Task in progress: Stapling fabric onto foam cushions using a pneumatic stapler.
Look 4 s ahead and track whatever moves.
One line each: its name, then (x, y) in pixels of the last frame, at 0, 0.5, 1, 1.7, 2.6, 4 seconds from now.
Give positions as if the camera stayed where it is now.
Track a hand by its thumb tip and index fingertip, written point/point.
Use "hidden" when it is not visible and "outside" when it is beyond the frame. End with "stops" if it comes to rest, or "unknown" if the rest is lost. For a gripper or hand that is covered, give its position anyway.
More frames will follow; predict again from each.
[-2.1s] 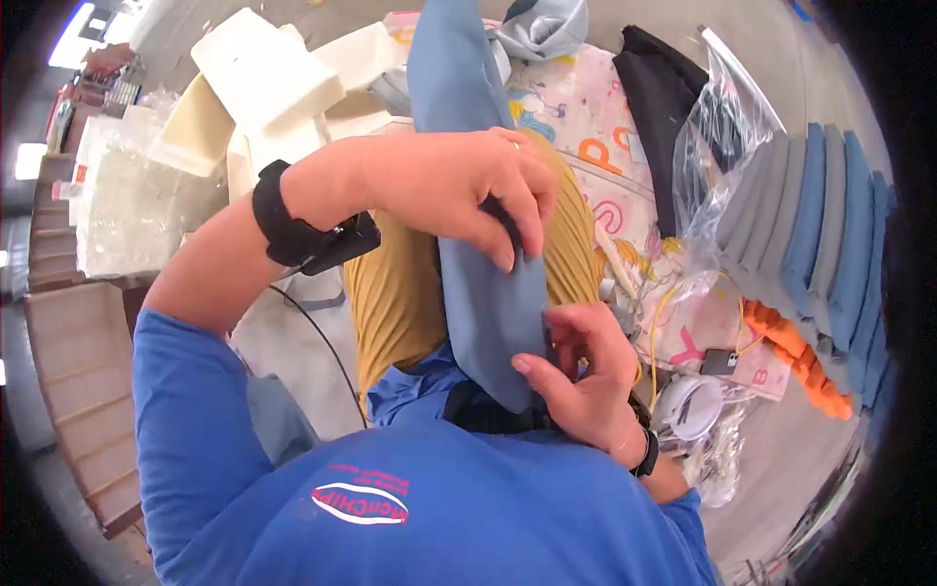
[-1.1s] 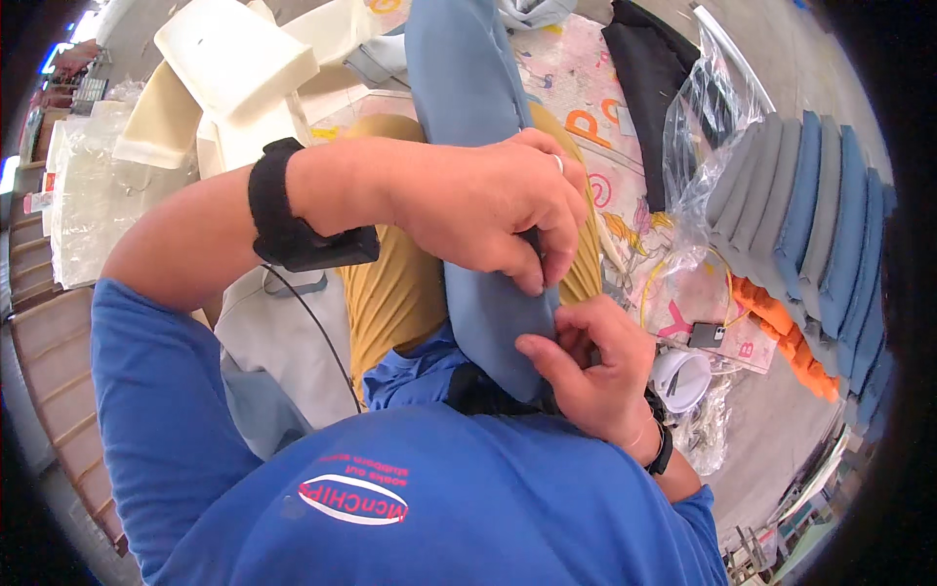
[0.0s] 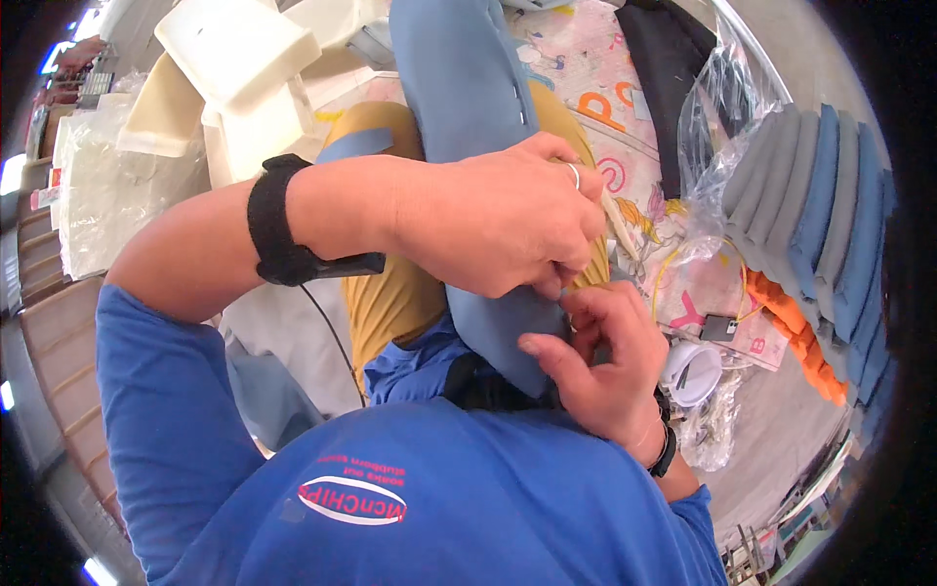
blue fabric-covered cushion: (480, 161) (486, 166) (490, 156) (462, 137) (426, 135) (420, 173)
gray and red pneumatic stapler: hidden hidden (628, 281) (628, 281) (617, 289) (558, 58)
left hand: (536, 282)/(537, 282) (525, 251)/(544, 236) (527, 242)/(532, 235) (473, 194)/(446, 106) (445, 183)/(429, 98) (452, 183)/(418, 106)
right hand: (535, 330)/(563, 314) (543, 314)/(557, 326) (522, 305)/(553, 323) (496, 291)/(522, 318) (612, 306)/(623, 305) (615, 131)/(599, 56)

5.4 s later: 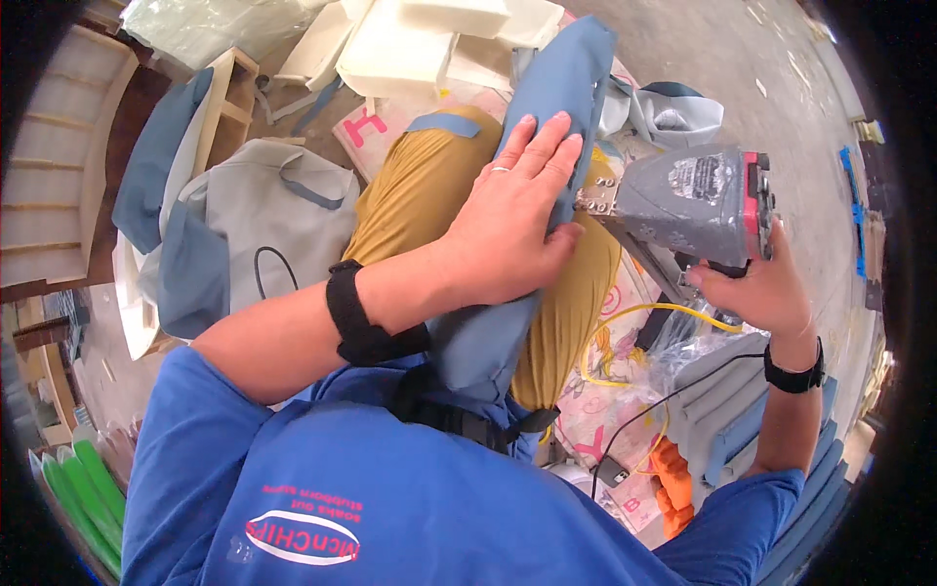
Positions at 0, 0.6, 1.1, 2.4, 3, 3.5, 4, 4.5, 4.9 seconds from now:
blue fabric-covered cushion: (534, 190) (531, 193) (540, 195) (531, 200) (526, 203) (522, 205) (521, 203) (520, 201) (528, 207)
gray and red pneumatic stapler: (685, 209) (671, 210) (684, 267) (669, 299) (637, 312) (662, 324) (625, 334) (695, 319) (597, 377)
left hand: (562, 227)/(574, 139) (554, 228)/(567, 138) (521, 294)/(528, 176) (500, 327)/(492, 208) unknown
right hand: (689, 278)/(702, 221) (680, 279)/(687, 228) (679, 322)/(701, 270) (657, 364)/(688, 297) (638, 376)/(676, 308) (649, 386)/(677, 321) (636, 392)/(661, 329) (668, 364)/(685, 343) (583, 392)/(591, 388)

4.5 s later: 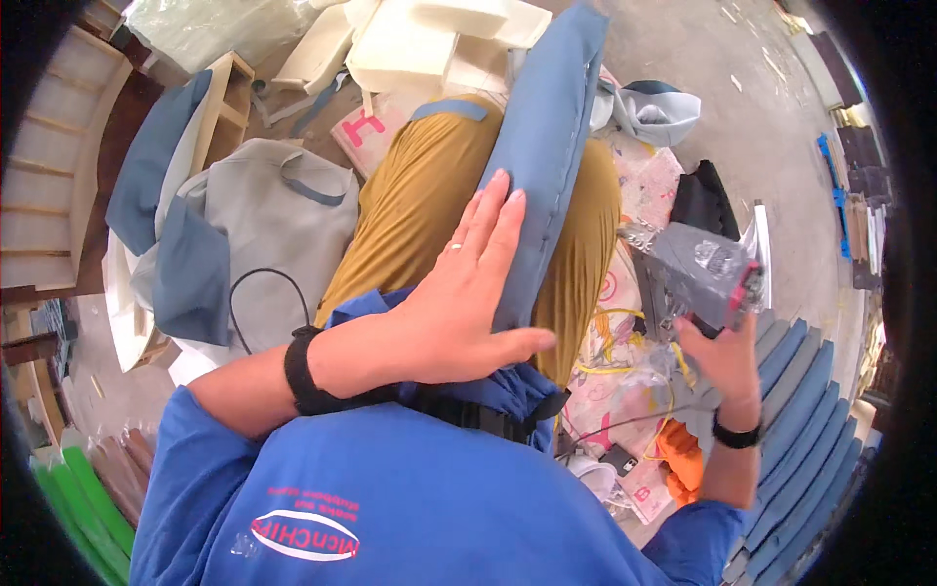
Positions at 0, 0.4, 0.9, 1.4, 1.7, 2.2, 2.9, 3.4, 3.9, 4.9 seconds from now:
blue fabric-covered cushion: (539, 164) (544, 172) (555, 174) (569, 172) (570, 168) (558, 177) (563, 191) (569, 190) (552, 178) (548, 178)
gray and red pneumatic stapler: (697, 272) (599, 364) hidden hidden hidden hidden hidden (563, 376) (671, 327) (664, 306)
left hand: (528, 320)/(513, 189) (530, 306)/(543, 220) (550, 271)/(602, 250) (556, 276)/(567, 285) (554, 277)/(557, 280) (523, 283)/(563, 216) (520, 294)/(574, 240) (530, 309)/(573, 245) (532, 298)/(564, 213) (537, 307)/(568, 215)
right hand: (677, 320)/(689, 301) (586, 381)/(593, 377) (579, 335)/(593, 312) (542, 319)/(571, 302) (536, 314)/(564, 301) (527, 306)/(536, 316) (556, 381)/(562, 381) (541, 380)/(547, 384) (653, 377)/(664, 344) (663, 373)/(697, 294)

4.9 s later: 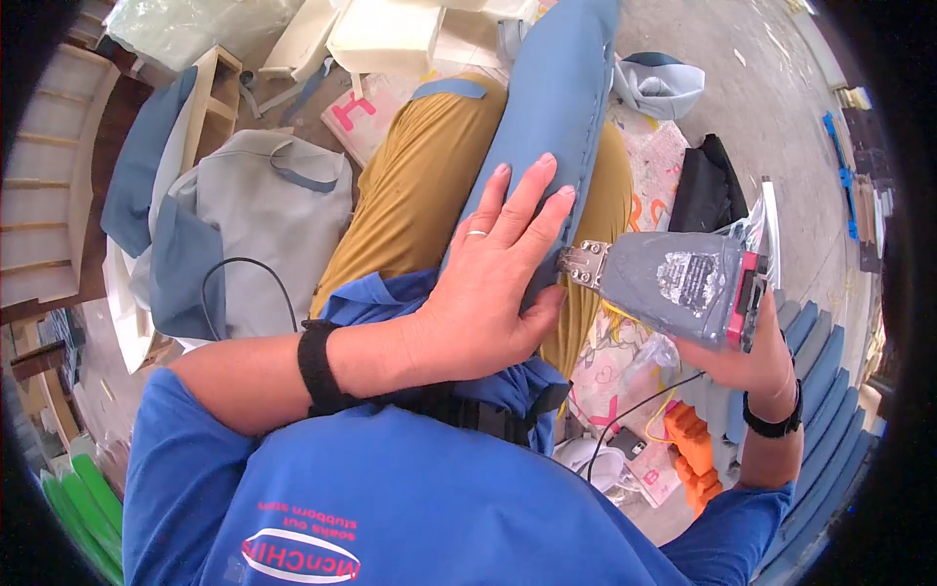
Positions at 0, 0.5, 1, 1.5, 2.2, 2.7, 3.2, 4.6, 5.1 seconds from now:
gray and red pneumatic stapler: (674, 289) (686, 301) (669, 309) (711, 308) (675, 337) (665, 329) (660, 367) (635, 338) hidden
left hand: (535, 291)/(565, 189) (545, 293)/(567, 191) (545, 295)/(568, 193) (543, 316)/(565, 187) (532, 337)/(569, 220) (528, 336)/(572, 226) (530, 333)/(572, 221) (502, 187)/(503, 142) (611, 236)/(625, 176)
right hand: (673, 360)/(709, 276) (682, 365)/(713, 278) (666, 371)/(699, 298) (694, 376)/(720, 303) (671, 395)/(699, 320) (665, 393)/(689, 318) (652, 434)/(663, 348) (624, 365)/(631, 360) (667, 324)/(652, 283)

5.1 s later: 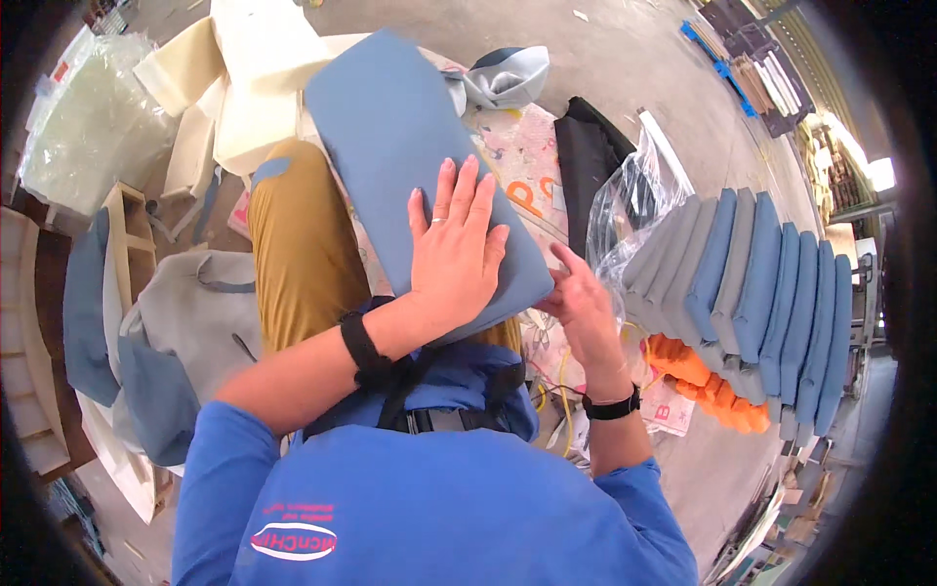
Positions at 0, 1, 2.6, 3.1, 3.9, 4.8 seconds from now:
blue fabric-covered cushion: (414, 183) (381, 98) (397, 157) (390, 188) (376, 197) (353, 200)
left hand: (492, 229)/(483, 176) (305, 122)/(356, 108) (410, 166)/(415, 107) (406, 193)/(423, 133) (482, 161)/(471, 157) (472, 171)/(473, 166)
right hand: (575, 275)/(551, 250) (523, 303)/(551, 239) (576, 173)/(587, 121) (541, 154)/(534, 126) (525, 170)/(509, 157) (522, 180)/(514, 165)

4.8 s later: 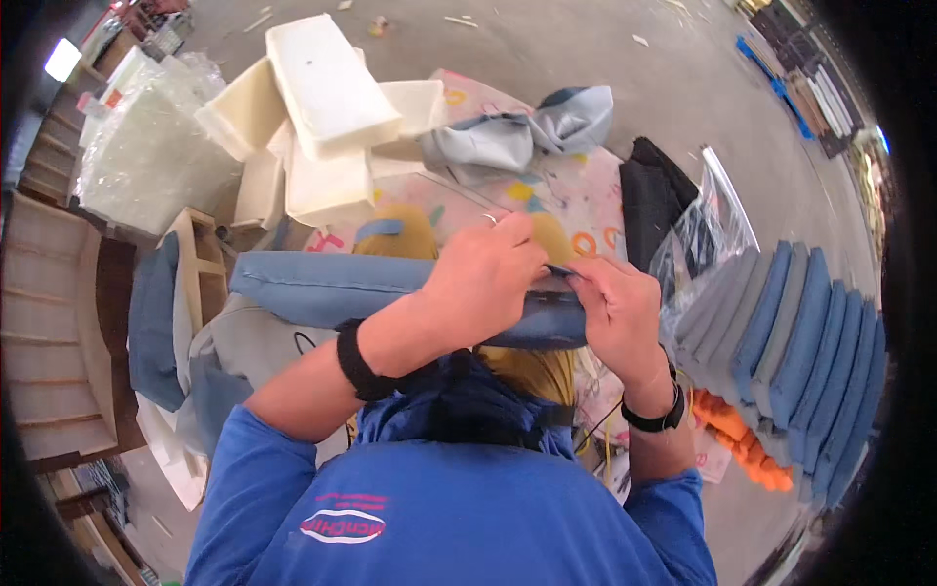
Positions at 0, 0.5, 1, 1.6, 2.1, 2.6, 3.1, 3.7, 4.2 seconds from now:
blue fabric-covered cushion: (425, 296) (408, 305) (410, 314) (399, 324) (406, 336) (469, 277) (453, 295) (475, 252) (480, 233)
left hand: (534, 276)/(534, 271) (526, 322)/(532, 297) (503, 340)/(502, 272) (470, 366)/(501, 264) (402, 355)/(427, 289) (487, 315)/(504, 258) (451, 211)/(447, 208) (431, 191)/(468, 182) (496, 177)/(515, 168)
right hand: (579, 281)/(573, 267) (557, 317)/(553, 300) (561, 296)/(559, 292) (545, 350)/(535, 307) (542, 299)/(523, 264) (580, 262)/(572, 246) (542, 279)/(553, 249) (506, 238)/(489, 201) (534, 253)/(548, 216)

